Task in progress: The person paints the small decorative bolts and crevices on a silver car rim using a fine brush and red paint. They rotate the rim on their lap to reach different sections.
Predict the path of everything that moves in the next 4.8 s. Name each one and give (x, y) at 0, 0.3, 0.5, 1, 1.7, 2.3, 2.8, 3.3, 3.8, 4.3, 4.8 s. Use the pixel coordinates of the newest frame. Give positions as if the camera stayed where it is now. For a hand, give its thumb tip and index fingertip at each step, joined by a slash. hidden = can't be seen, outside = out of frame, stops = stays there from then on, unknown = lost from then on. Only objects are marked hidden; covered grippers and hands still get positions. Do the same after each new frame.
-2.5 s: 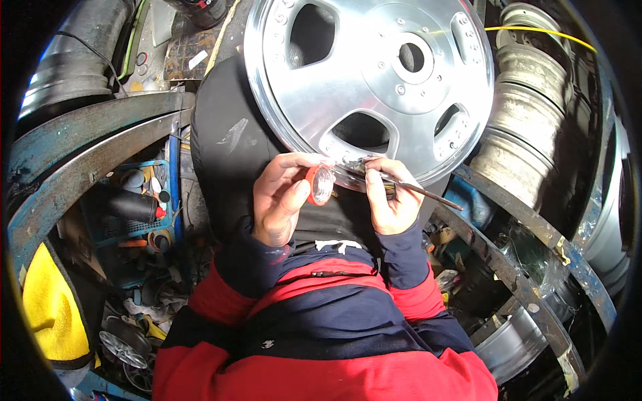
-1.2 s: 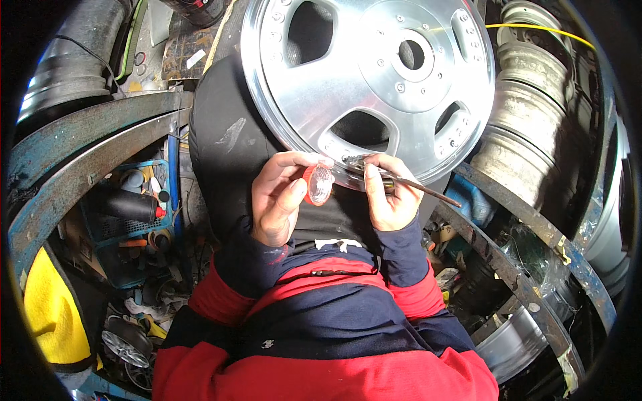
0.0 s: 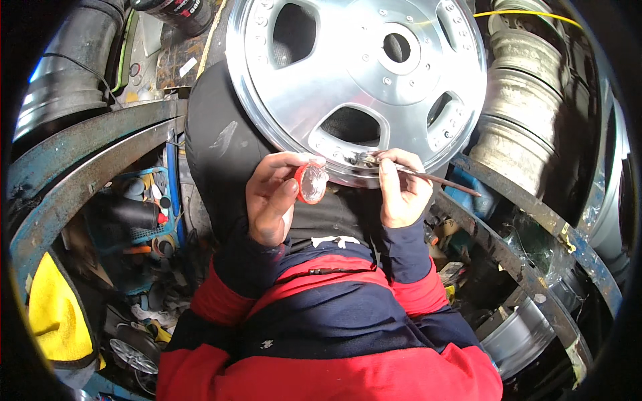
fine paintbrush: (423, 176) (416, 202) (405, 213) (403, 217) (418, 178) (412, 171) (415, 172) (413, 174) (416, 173) (411, 207) (409, 209)
small red paint cap: (310, 183) (321, 187) (326, 190) (328, 192) (321, 189) (321, 189) (321, 189) (320, 190) (321, 189) (327, 187) (326, 189)
left hand: (291, 184)/(301, 158) (308, 188)/(311, 162) (314, 194)/(315, 167) (319, 200)/(318, 170) (309, 190)/(315, 165) (306, 188)/(315, 164) (304, 189)/(314, 165) (303, 191)/(314, 165) (304, 190)/(313, 165) (314, 190)/(317, 163) (315, 192)/(318, 166)
right hand: (383, 164)/(382, 158) (377, 194)/(376, 185) (363, 201)/(364, 192) (360, 203)/(363, 196) (382, 171)/(382, 164) (376, 167)/(377, 159) (380, 168)/(381, 161) (377, 170)/(378, 162) (380, 166)/(380, 159) (364, 196)/(365, 187) (360, 195)/(363, 186)

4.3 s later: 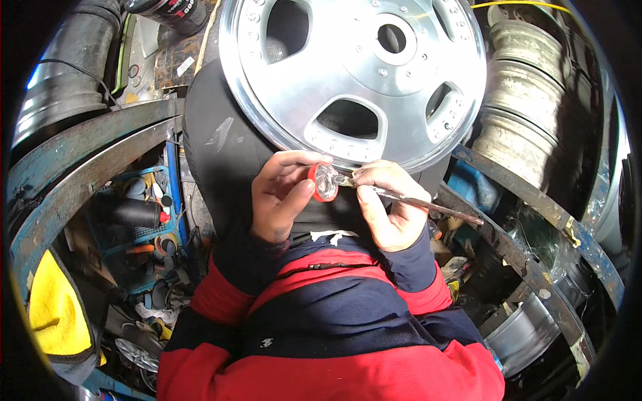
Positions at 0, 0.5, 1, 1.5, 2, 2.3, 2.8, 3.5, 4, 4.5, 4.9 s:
fine paintbrush: (409, 200) (407, 202) (422, 168) (416, 168) (411, 171) (414, 172) (415, 172) (417, 171) (441, 185) (421, 212) (422, 205)
small red paint cap: (323, 181) (323, 183) (321, 181) (321, 181) (321, 181) (321, 181) (321, 181) (320, 180) (337, 190) (345, 196) (341, 196)
right hand: (361, 190)/(362, 180) (357, 189)/(360, 179) (384, 165)/(383, 159) (376, 163)/(378, 157) (372, 165)/(374, 159) (376, 164)/(379, 158) (374, 165)/(377, 159) (379, 163)/(380, 158) (407, 177)/(406, 170) (377, 198)/(378, 193) (383, 195)/(383, 188)

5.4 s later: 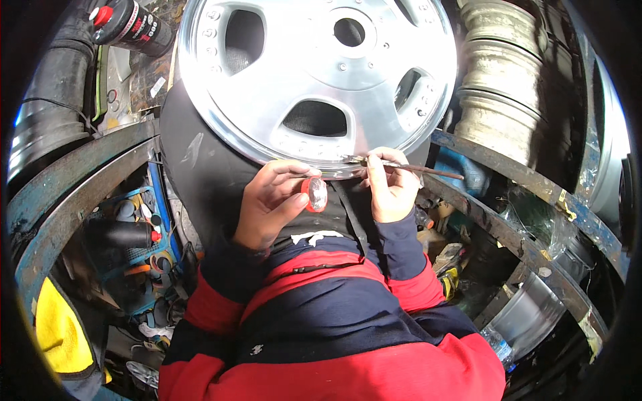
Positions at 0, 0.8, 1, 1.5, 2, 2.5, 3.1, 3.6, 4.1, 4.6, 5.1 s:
silver car rim: (329, 52) (329, 52) (329, 52) (329, 52) (329, 52) (329, 52) (329, 52) (329, 52) (329, 52) (350, 51) (327, 28)
fine paintbrush: (406, 166) (396, 166) (399, 165) (401, 168) (400, 169) (400, 169) (378, 221) (399, 247) hidden hidden hidden
small red paint cap: (314, 194) (314, 195) (314, 195) (314, 196) (314, 195) (314, 194) (330, 228) (419, 210) (372, 171) hidden hidden
left hand: (305, 199)/(304, 169) (303, 200)/(305, 168) (303, 201)/(305, 168) (304, 200)/(304, 167) (303, 201)/(304, 167) (303, 200)/(304, 167) (318, 226)/(323, 187) (353, 221)/(352, 201) (264, 178)/(265, 181) outside (184, 5)/(194, 5)
right hand: (371, 160)/(371, 155) (359, 163)/(362, 155) (362, 160)/(364, 154) (363, 163)/(366, 157) (363, 164)/(364, 157) (362, 164)/(364, 157) (362, 221)/(366, 195) (405, 212)/(425, 202) (361, 211)/(375, 194) (390, 138)/(394, 124) (368, 78)/(393, 68)

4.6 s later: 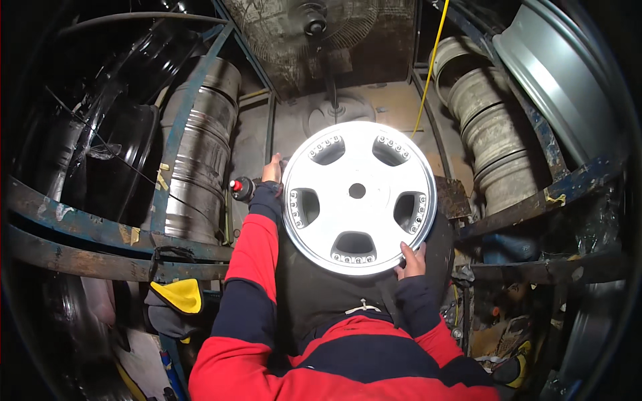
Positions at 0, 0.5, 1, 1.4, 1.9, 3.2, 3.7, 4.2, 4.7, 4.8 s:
silver car rim: (358, 196) (341, 185) (342, 208) (359, 211) (361, 204) (353, 206) stops
black polish bottle with red nozzle: (243, 188) (243, 188) (243, 188) (243, 188) (243, 188) (226, 275) (206, 257) (221, 244) (232, 239) (239, 240)
left hand: (261, 154)/(266, 167) (260, 184)/(265, 184) (265, 245)/(272, 247) (244, 183)/(251, 181) (264, 235)/(259, 230) (232, 310)/(244, 253) (212, 286)/(232, 238) (207, 255)/(227, 225) (210, 240)/(234, 223) (217, 239)/(240, 225)
right hand: (393, 243)/(406, 233) (371, 210)/(391, 195) (415, 204)/(423, 189) (393, 243)/(397, 237) (447, 224)/(444, 214) (308, 305)/(296, 283) (306, 304)/(300, 275) (324, 304)/(298, 280) (322, 277)/(309, 253) (322, 277)/(308, 255)

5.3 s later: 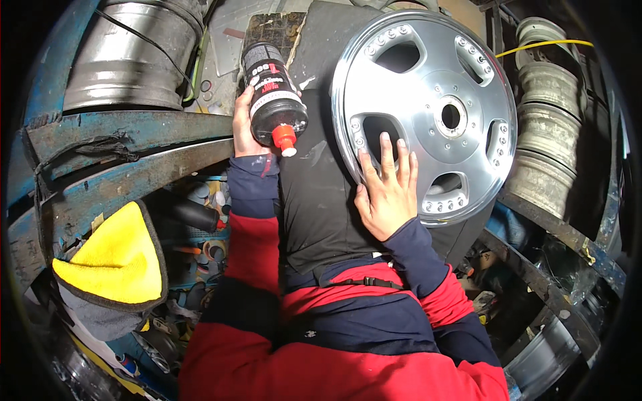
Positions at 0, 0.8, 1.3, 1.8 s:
black polish bottle with red nozzle: (273, 97) (253, 63) (243, 33) (215, 31)
left hand: (247, 86)/(280, 79) (234, 56)/(269, 58) (238, 32)/(266, 42) (235, 57)/(229, 53)
right hand: (367, 188)/(366, 153) (364, 185)/(362, 153) (369, 182)/(376, 148) (438, 276)/(456, 268)

